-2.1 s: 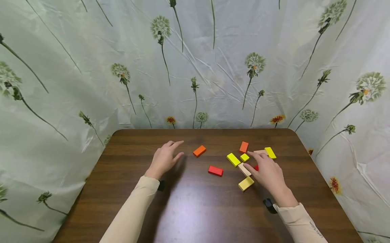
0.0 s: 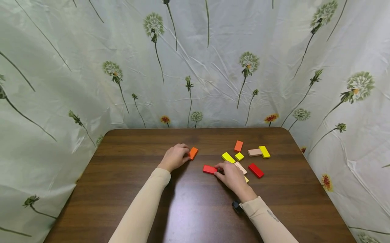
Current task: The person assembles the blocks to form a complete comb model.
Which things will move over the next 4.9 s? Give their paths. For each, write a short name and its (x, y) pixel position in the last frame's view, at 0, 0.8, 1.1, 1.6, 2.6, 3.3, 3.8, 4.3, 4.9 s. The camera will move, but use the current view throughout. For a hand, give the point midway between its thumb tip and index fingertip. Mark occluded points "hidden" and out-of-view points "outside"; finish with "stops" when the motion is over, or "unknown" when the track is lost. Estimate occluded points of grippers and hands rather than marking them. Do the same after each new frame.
red rectangular block: (210, 169) (210, 169) (210, 170) (210, 170) (210, 169) (210, 168) (206, 166) (200, 162) (197, 161)
left hand: (188, 158) (190, 156) (190, 153) (189, 150) stops
right hand: (213, 173) (213, 173) (213, 173) (213, 174) (213, 173) (213, 174) (208, 172) (202, 168) (198, 168)

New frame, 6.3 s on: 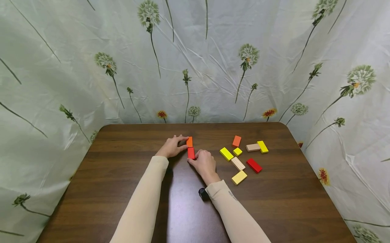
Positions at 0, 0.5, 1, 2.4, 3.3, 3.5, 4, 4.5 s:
right hand: (190, 161) (189, 161) (188, 161) (201, 155) (225, 154) (226, 155) stops

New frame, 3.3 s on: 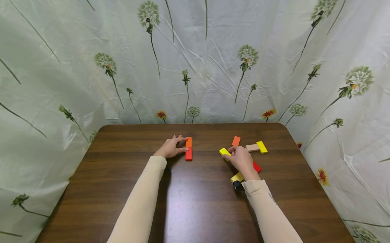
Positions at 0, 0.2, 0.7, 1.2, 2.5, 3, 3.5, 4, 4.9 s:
bright yellow rectangular block: (225, 154) (226, 154) (226, 154) (226, 154) (212, 159) (206, 164) (198, 167) (193, 168) (190, 167)
right hand: (224, 155) (225, 156) (226, 157) (227, 158) (212, 163) (206, 169) (198, 173) (193, 173) (189, 175)

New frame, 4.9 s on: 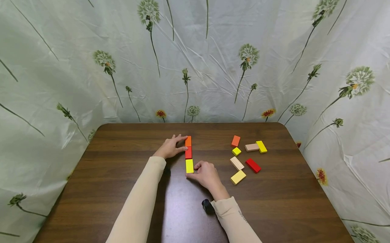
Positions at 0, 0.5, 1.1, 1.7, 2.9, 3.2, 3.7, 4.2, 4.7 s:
right hand: (189, 174) (188, 173) (188, 173) (188, 173) (196, 166) (206, 159) (225, 149) (236, 151) (238, 154)

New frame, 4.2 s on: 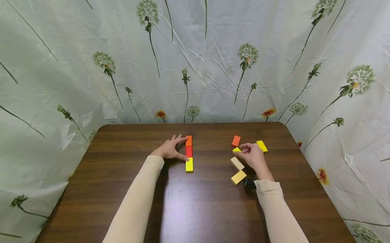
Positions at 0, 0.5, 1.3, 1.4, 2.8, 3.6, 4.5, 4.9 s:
small yellow square block: (236, 151) (237, 151) (237, 150) (237, 150) (217, 161) (202, 175) (195, 176) (194, 175)
right hand: (237, 151) (238, 154) (239, 154) (239, 154) (218, 165) (204, 178) (195, 179) (194, 177)

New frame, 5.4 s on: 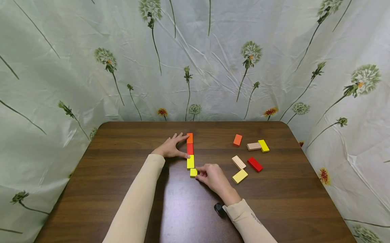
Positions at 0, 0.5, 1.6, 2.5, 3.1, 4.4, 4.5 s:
right hand: (194, 175) (192, 175) (191, 175) (191, 175) (191, 175) (222, 167) (226, 168)

